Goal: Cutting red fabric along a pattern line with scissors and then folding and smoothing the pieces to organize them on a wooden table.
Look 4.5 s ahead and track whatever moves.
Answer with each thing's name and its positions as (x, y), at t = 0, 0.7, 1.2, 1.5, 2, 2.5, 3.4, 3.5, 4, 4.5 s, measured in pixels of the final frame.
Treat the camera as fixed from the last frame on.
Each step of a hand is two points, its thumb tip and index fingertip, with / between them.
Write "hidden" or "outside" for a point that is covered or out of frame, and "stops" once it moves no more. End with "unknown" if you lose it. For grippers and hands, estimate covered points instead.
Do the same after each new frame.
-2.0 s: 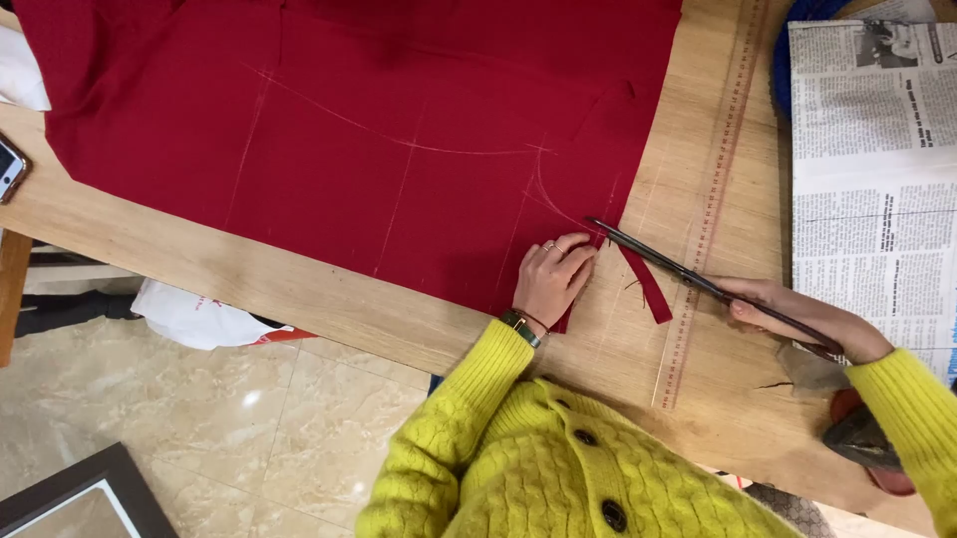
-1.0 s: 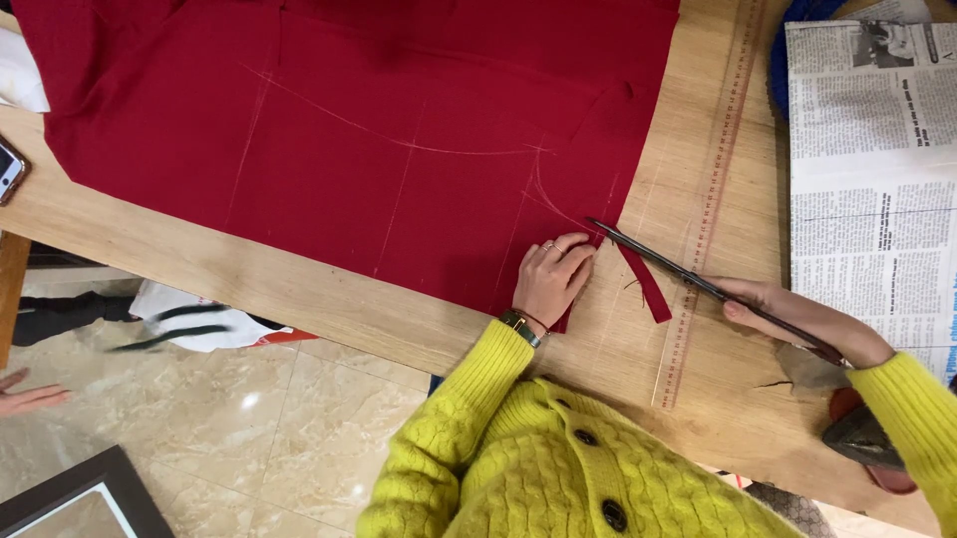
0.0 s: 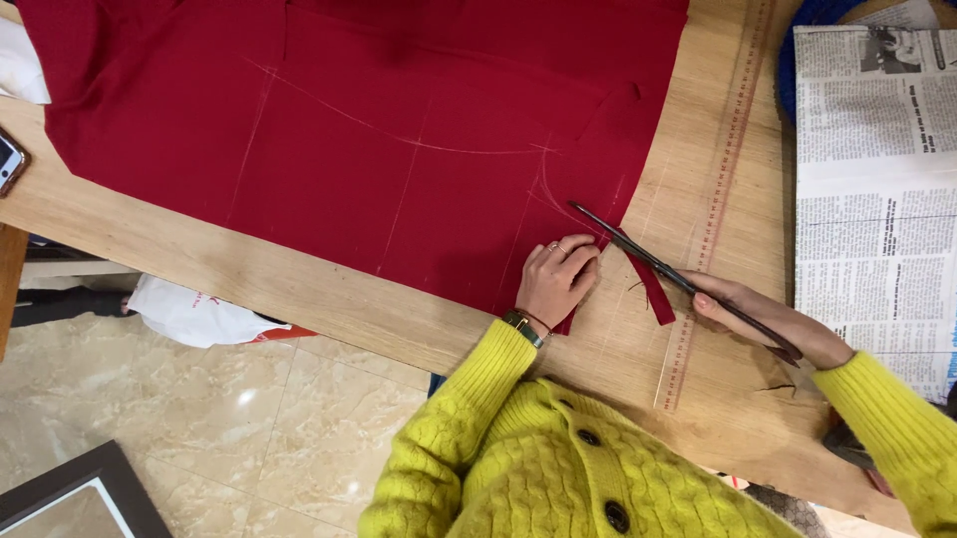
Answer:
large black tailor's scissors: (677, 279) (673, 283) (658, 279) (652, 282) (635, 282) (612, 280) (566, 267) (564, 268) (536, 246) (550, 261)
left hand: (592, 263)/(597, 255) (592, 261)/(595, 257) (591, 261)/(594, 256) (590, 261)/(590, 257) (591, 280)/(594, 263) (581, 320)/(590, 291) (527, 317)/(541, 305) (524, 322)/(537, 307) (522, 333)/(539, 310) (519, 334)/(536, 312)
right hand: (691, 301)/(658, 269) (679, 304)/(651, 277) (660, 297)/(634, 272) (653, 298)/(631, 299) (633, 298)/(613, 280) (604, 287)/(593, 296) (556, 279)/(548, 288) (554, 274)/(541, 281) (531, 242)/(518, 264) (539, 255)/(542, 260)

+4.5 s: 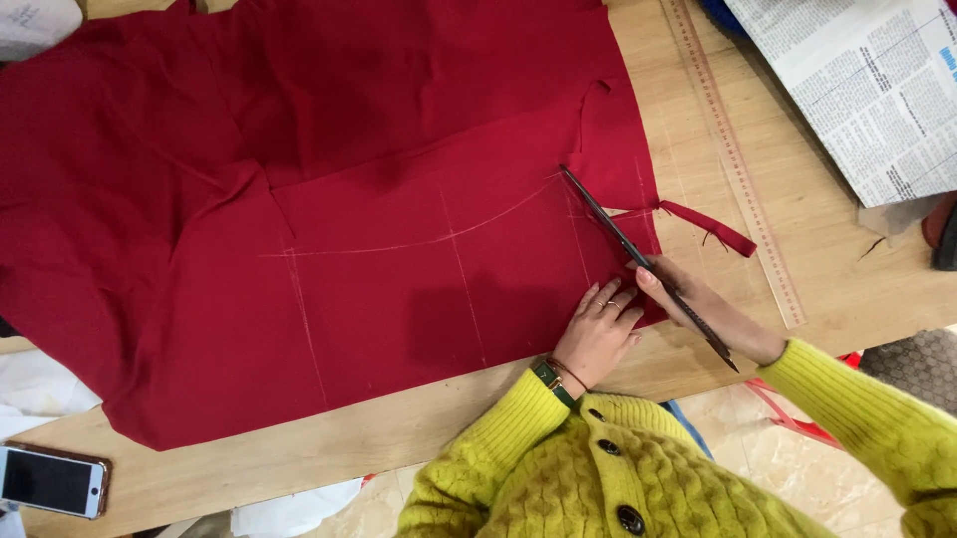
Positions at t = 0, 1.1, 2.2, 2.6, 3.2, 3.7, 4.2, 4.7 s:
large black tailor's scissors: (643, 262) (629, 254) (688, 184) (679, 128) (638, 115) (628, 112) (605, 129) (586, 146)
left hand: (638, 337)/(642, 310) (635, 338)/(637, 311) (642, 231)/(603, 188) stops
right hand: (637, 263)/(629, 265) (625, 256)/(638, 285) (703, 182)/(710, 221) (704, 124)/(662, 156) (667, 118)/(630, 120) (661, 114)/(636, 124) (624, 138)/(605, 145) (601, 157)/(606, 160)

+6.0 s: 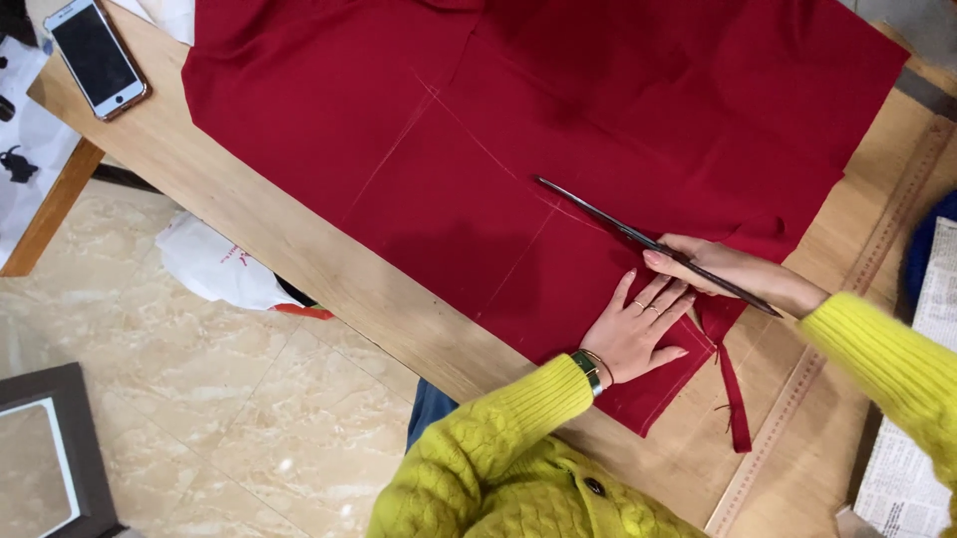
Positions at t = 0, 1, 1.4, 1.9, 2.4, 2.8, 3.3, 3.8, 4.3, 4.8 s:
large black tailor's scissors: (653, 247) (602, 231) (578, 213) (561, 198) (543, 182) (524, 163) (517, 159) (511, 156) (507, 152) (478, 284)
left hand: (684, 350)/(692, 296) (591, 372)/(606, 346) (407, 282)/(410, 258) (356, 238)/(350, 211) (352, 236)/(351, 217) (355, 237)/(354, 214) (353, 235)/(353, 215) (351, 236)/(350, 216) (352, 239)/(351, 218) (338, 235)/(335, 216)
right hand: (641, 257)/(650, 272) (597, 238)/(607, 264) (568, 220)/(579, 246) (553, 206)/(567, 233) (538, 191)/(546, 221) (513, 163)/(533, 201) (502, 156)/(520, 193) (500, 153)/(518, 190) (494, 145)/(516, 188) (472, 312)/(488, 299)

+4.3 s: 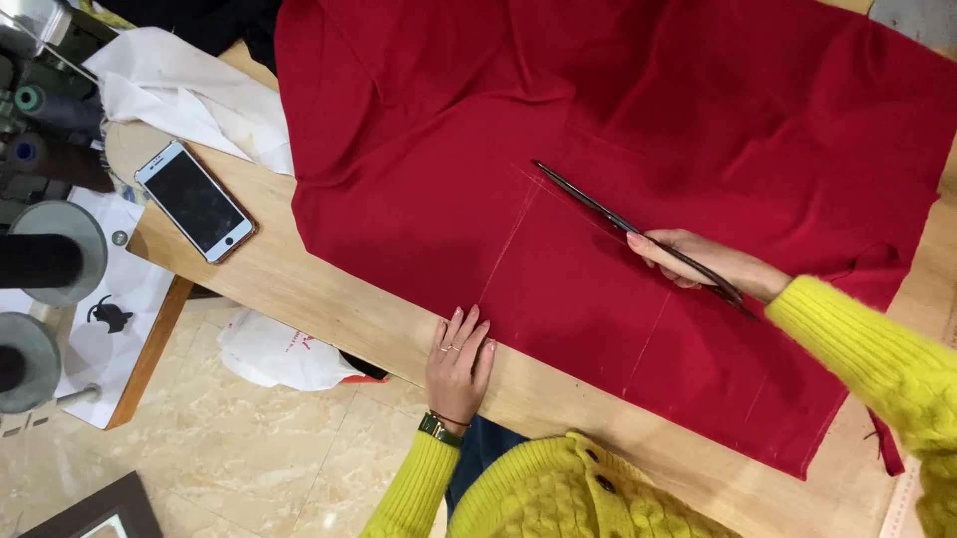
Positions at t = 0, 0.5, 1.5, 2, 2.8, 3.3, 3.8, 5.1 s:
large black tailor's scissors: (636, 235) (646, 374) (540, 511) (409, 436) (400, 382) (403, 380) (412, 352) (435, 309)
left hand: (494, 343)/(490, 323) (485, 343)/(478, 326) (434, 352)/(424, 335) (407, 313)/(428, 296) (412, 314)/(435, 295) (411, 316)/(434, 297) (409, 311)/(434, 297) (372, 281)/(418, 282)
right hand: (627, 233)/(645, 264) (661, 409)/(649, 383) (555, 537)/(523, 501) (415, 442)/(380, 447) (387, 394)/(392, 373) (396, 389)/(388, 374) (407, 360)/(393, 354) (432, 305)/(423, 305)

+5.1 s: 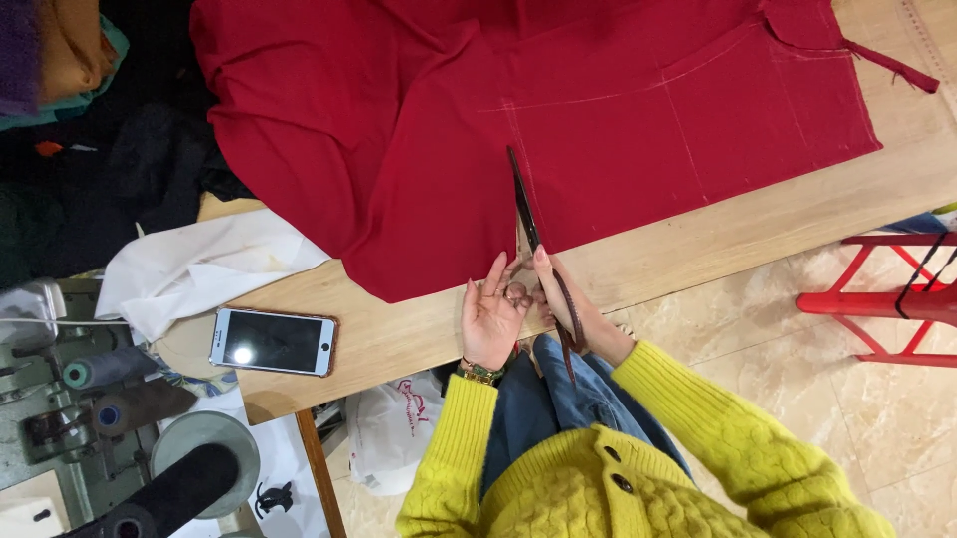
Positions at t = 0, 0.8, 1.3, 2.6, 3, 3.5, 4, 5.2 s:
large black tailor's scissors: (538, 254) (526, 220) (522, 207) (520, 195) (609, 242) (840, 241) outside (949, 19)
chalk-marked red fabric pattern piece: (697, 139) (697, 139) (697, 139) (697, 139) (697, 139) (697, 139) (697, 139) (716, 141)
left hand: (470, 282)/(502, 253) (460, 285)/(503, 256) (458, 283)/(504, 255) (456, 284)/(502, 255) (457, 281)/(502, 248) (643, 239)/(639, 216) (766, 160)/(757, 137) (718, 111)/(697, 68)
right hand: (538, 247)/(522, 266) (523, 212)/(513, 238) (518, 201)/(510, 229) (516, 178)/(511, 222) (619, 241)/(589, 258) (856, 242)/(808, 257) outside/(945, 147) (945, 29)/(924, 35)

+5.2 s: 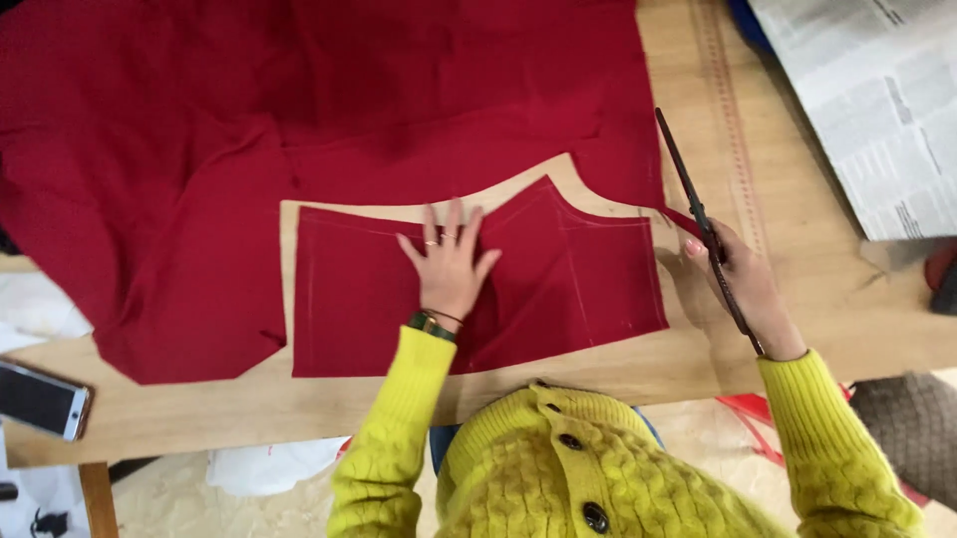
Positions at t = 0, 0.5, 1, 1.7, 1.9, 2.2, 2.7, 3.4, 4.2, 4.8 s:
large black tailor's scissors: (704, 227) (727, 276) (717, 247) (709, 243) (708, 244) (720, 251) (765, 312) (793, 353) (720, 340) (693, 348)
large red fabric: (299, 127) (299, 127) (299, 127) (299, 127) (299, 127) (296, 109) (297, 113) (306, 107) (291, 119) (288, 117)
chalk-marked red fabric pattern piece: (481, 287) (459, 285) (447, 288) (442, 295) stops
left hand: (501, 251)/(477, 207) (420, 242)/(388, 204) (407, 241)/(395, 230) (457, 181)/(450, 153) (465, 174)/(455, 164) (452, 186)/(440, 170) (524, 176)/(520, 155) (574, 191)/(567, 197) (644, 247)/(627, 215) (611, 225)/(601, 227)
right hand: (688, 242)/(692, 230) (707, 312)/(727, 279) (708, 298)/(742, 250) (702, 303)/(739, 266) (696, 316)/(741, 286) (706, 305)/(744, 286) (724, 360)/(739, 327) (770, 404)/(760, 360) (754, 365)/(693, 338) (730, 364)/(660, 350)

